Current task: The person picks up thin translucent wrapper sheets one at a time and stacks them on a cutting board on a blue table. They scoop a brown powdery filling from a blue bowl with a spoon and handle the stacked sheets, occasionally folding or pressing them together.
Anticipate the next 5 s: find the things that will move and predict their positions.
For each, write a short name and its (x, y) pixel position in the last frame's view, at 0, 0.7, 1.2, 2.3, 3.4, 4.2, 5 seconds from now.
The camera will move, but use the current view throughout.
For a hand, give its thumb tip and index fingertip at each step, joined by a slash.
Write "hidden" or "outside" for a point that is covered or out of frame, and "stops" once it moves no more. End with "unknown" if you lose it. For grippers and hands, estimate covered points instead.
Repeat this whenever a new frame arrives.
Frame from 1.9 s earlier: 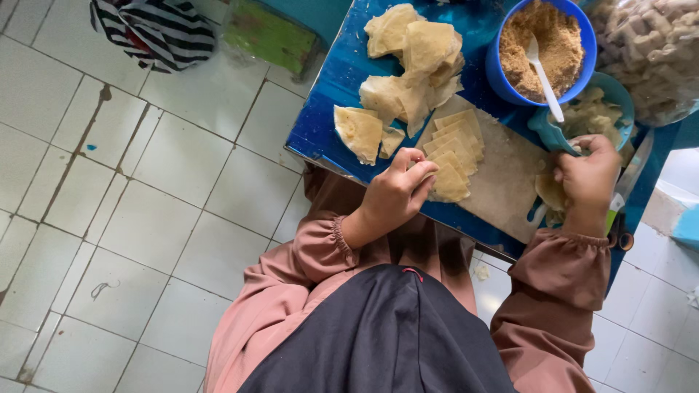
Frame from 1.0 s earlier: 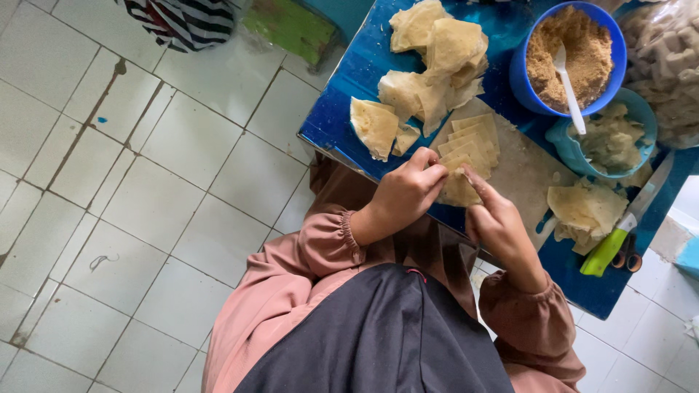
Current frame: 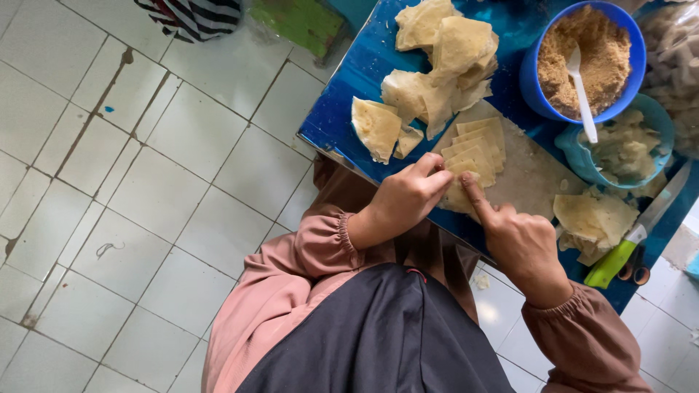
left hand: (449, 184)/(450, 177) (457, 182)/(454, 168) (455, 180)/(466, 146) (453, 180)/(460, 157) (455, 181)/(460, 159) (456, 180)/(457, 161) (453, 178)/(455, 164)
right hand: (495, 213)/(467, 174) (512, 200)/(501, 157) (507, 193)/(473, 149) (504, 178)/(478, 134) (511, 153)/(495, 114) (582, 213)/(605, 171) (501, 213)/(491, 194)

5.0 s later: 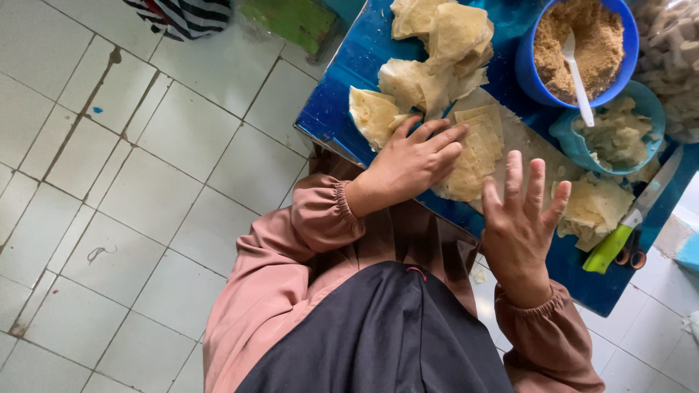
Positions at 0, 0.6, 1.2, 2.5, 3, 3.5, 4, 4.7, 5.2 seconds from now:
white plastic spoon: (578, 79) (578, 79) (578, 79) (610, 39) (616, 62) (589, 170) (528, 214) (604, 57) (586, 74)
left hand: (452, 165)/(454, 151) (452, 166)/(458, 149) (455, 158)/(459, 146) (497, 195)/(500, 191) (507, 192)/(515, 181) (493, 187)/(517, 163) (505, 183)/(523, 156) (508, 190)/(542, 163) (505, 188)/(513, 182)
right hand: (501, 199)/(490, 181) (585, 196)/(599, 155) (478, 202)/(475, 192) (649, 17)/(634, 24) (667, 58)/(646, 52) (659, 203)/(634, 185) (547, 249)/(548, 235) (660, 72)/(677, 50) (529, 203)/(537, 206)

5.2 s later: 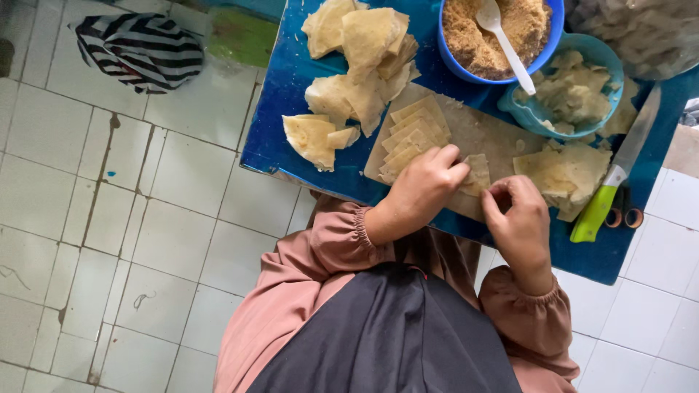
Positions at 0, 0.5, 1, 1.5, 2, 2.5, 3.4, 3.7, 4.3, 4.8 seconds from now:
thin translucent wrapper sheet: (474, 176) (473, 175) (475, 173) (476, 172) (479, 175) (476, 177) (476, 187) (471, 185) (645, 44) hidden
left hand: (453, 181)/(459, 174) (453, 182)/(457, 174) (459, 178)/(472, 159) (451, 190)/(454, 182) (467, 170)/(467, 166) (464, 178)/(461, 172) (454, 190)/(456, 185) (453, 194)/(462, 173) (400, 148)/(397, 112) (398, 140)/(389, 138)
right hand: (485, 190)/(494, 191) (485, 186)/(492, 189) (481, 179)/(494, 170) (475, 186)/(480, 182) (477, 180)/(484, 180) (479, 185)/(485, 179) (477, 192)/(479, 184) (472, 193)/(474, 180) (634, 68)/(649, 65) (514, 131)/(518, 118)

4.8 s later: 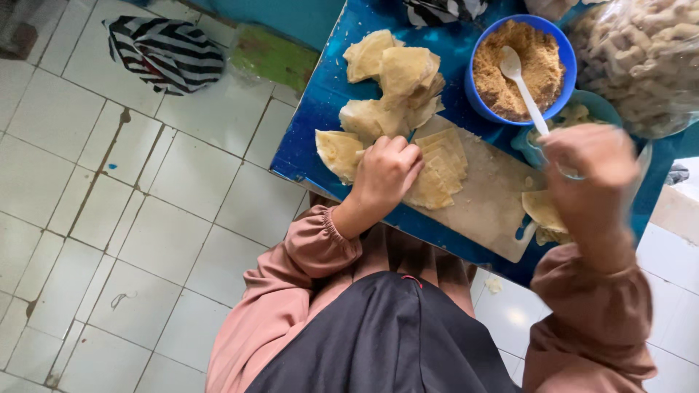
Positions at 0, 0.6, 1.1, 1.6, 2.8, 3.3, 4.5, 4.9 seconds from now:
white plastic spoon: (524, 92) (524, 92) (524, 92) (545, 76) (478, 238) (555, 67) (523, 84) (523, 84)
thin translucent wrapper sheet: (431, 188) (467, 210) (480, 216) (480, 213) (474, 214) (478, 214) (475, 208) (473, 203)
left hand: (423, 164)/(415, 161) (418, 172)/(416, 171) (461, 211)/(458, 208) (460, 212)/(462, 206) (458, 210)/(466, 182) (468, 216)/(477, 204) (461, 213)/(470, 196) (456, 224)/(460, 214)
right hand: (533, 167)/(539, 156) (488, 238)/(482, 225) (542, 114)/(561, 106) (570, 68)/(555, 68) (482, 270)/(478, 263) (549, 98)/(553, 88) (476, 216)/(483, 205) (477, 221)/(479, 212)

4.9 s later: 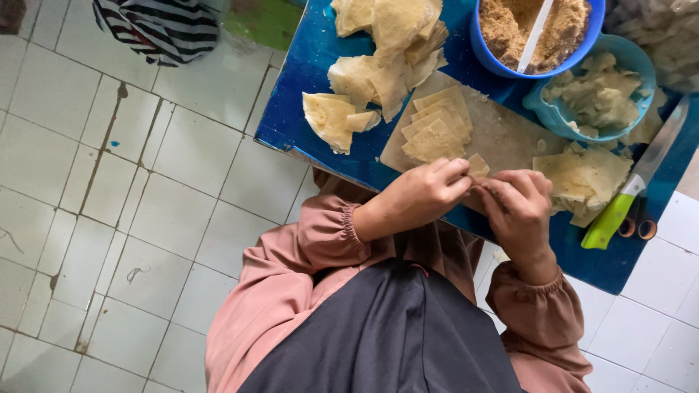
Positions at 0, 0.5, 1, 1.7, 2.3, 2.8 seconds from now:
thin translucent wrapper sheet: (477, 170) (479, 169) (484, 173) (479, 177) (477, 178) (485, 185)
left hand: (457, 193)/(462, 182) (460, 184)/(466, 176) (468, 173)/(466, 168) (459, 191)/(469, 182) (455, 192)/(462, 182) (466, 194)/(486, 174)

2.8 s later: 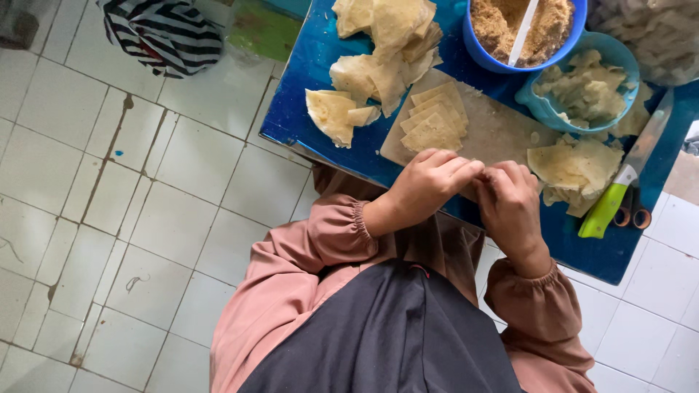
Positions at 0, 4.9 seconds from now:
left hand: (463, 181)/(482, 161) (442, 109)/(442, 100)
right hand: (477, 181)/(481, 174) (579, 142)/(586, 125)

